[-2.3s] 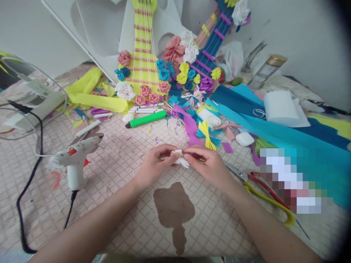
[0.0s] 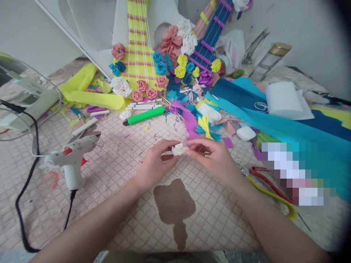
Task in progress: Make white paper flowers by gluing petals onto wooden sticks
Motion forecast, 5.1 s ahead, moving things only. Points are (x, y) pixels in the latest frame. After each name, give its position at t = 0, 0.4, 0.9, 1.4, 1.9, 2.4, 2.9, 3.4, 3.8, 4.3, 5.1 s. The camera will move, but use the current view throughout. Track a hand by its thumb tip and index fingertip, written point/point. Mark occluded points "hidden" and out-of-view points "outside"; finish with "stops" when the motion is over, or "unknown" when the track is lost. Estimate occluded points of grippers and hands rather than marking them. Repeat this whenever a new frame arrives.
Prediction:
white paper flower on a wooden stick: (180, 150) (180, 151) (179, 150) (180, 152) (182, 155) (184, 156) (184, 157) (183, 156) stops
left hand: (179, 156)/(182, 146) (181, 157)/(182, 151) (182, 156)/(181, 150) (183, 157)/(184, 152) (183, 158)/(186, 153) (183, 156)/(188, 152) (183, 153)/(187, 154) (183, 155)/(185, 153) (183, 156)/(187, 154) (181, 154)/(185, 152) (181, 152)/(181, 155)

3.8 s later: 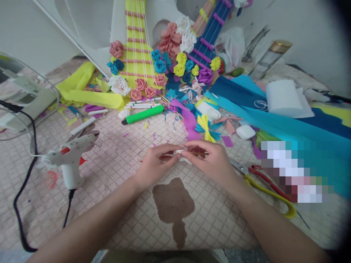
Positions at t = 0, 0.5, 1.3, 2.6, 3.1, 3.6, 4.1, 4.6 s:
left hand: (181, 155)/(186, 152) (180, 153)/(183, 151) (179, 151)/(180, 154) (178, 157)/(180, 149) (178, 156)/(180, 151) (178, 155)/(177, 142) (179, 154)/(180, 147) (178, 154)/(180, 147)

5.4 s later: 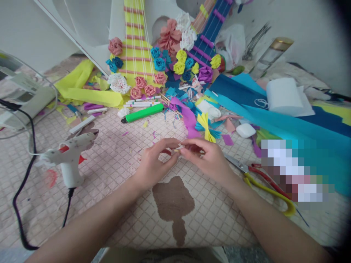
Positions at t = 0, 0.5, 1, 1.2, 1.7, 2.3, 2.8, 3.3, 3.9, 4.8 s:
right hand: (183, 150)/(181, 146) (182, 152)/(181, 145) (184, 151)/(183, 144) (184, 151)/(182, 145) (184, 150)/(181, 146) (182, 152)/(181, 149) (182, 152)/(184, 155) (183, 153)/(186, 156) (183, 150)/(184, 151) (183, 150)/(183, 152)

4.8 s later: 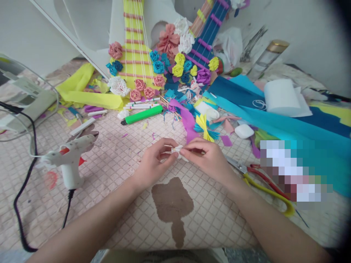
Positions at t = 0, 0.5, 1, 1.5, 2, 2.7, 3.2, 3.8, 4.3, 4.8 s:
white paper flower on a wooden stick: (178, 150) (177, 152) (176, 153) (175, 157) (177, 156) (179, 156) (179, 156) (178, 156) stops
white hot glue gun: (70, 154) (70, 154) (70, 154) (70, 154) (70, 154) (70, 154) (70, 154) (70, 154) (70, 154) (86, 162)
left hand: (176, 154)/(177, 148) (176, 154)/(178, 150) (174, 147)/(177, 147) (175, 151)/(177, 157) (176, 151)/(176, 148) (178, 156)/(180, 154) (176, 153)/(179, 154) (166, 144)/(171, 136) (73, 181)/(35, 172) (98, 175)/(100, 171)
right hand: (182, 151)/(182, 153) (182, 152)/(183, 153) (181, 154)/(181, 156) (178, 160)/(179, 163) (179, 156)/(180, 159) (182, 153)/(184, 161) (182, 153)/(183, 160) (181, 152)/(184, 159) (181, 153)/(183, 159) (180, 155)/(182, 161)

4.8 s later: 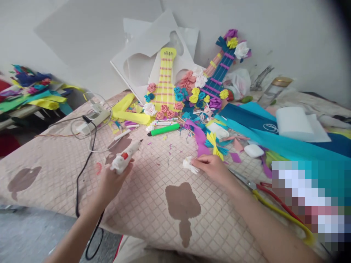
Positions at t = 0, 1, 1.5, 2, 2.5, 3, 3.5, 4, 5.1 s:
white hot glue gun: (125, 157) (174, 187) stops
left hand: (132, 167)/(131, 165) (161, 190)/(167, 186) (162, 189)/(167, 186) (162, 189)/(168, 186) (163, 188)/(166, 188) stops

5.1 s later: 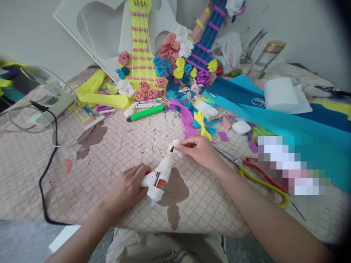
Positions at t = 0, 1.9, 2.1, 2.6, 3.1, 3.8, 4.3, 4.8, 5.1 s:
white hot glue gun: (160, 177) (79, 140) stops

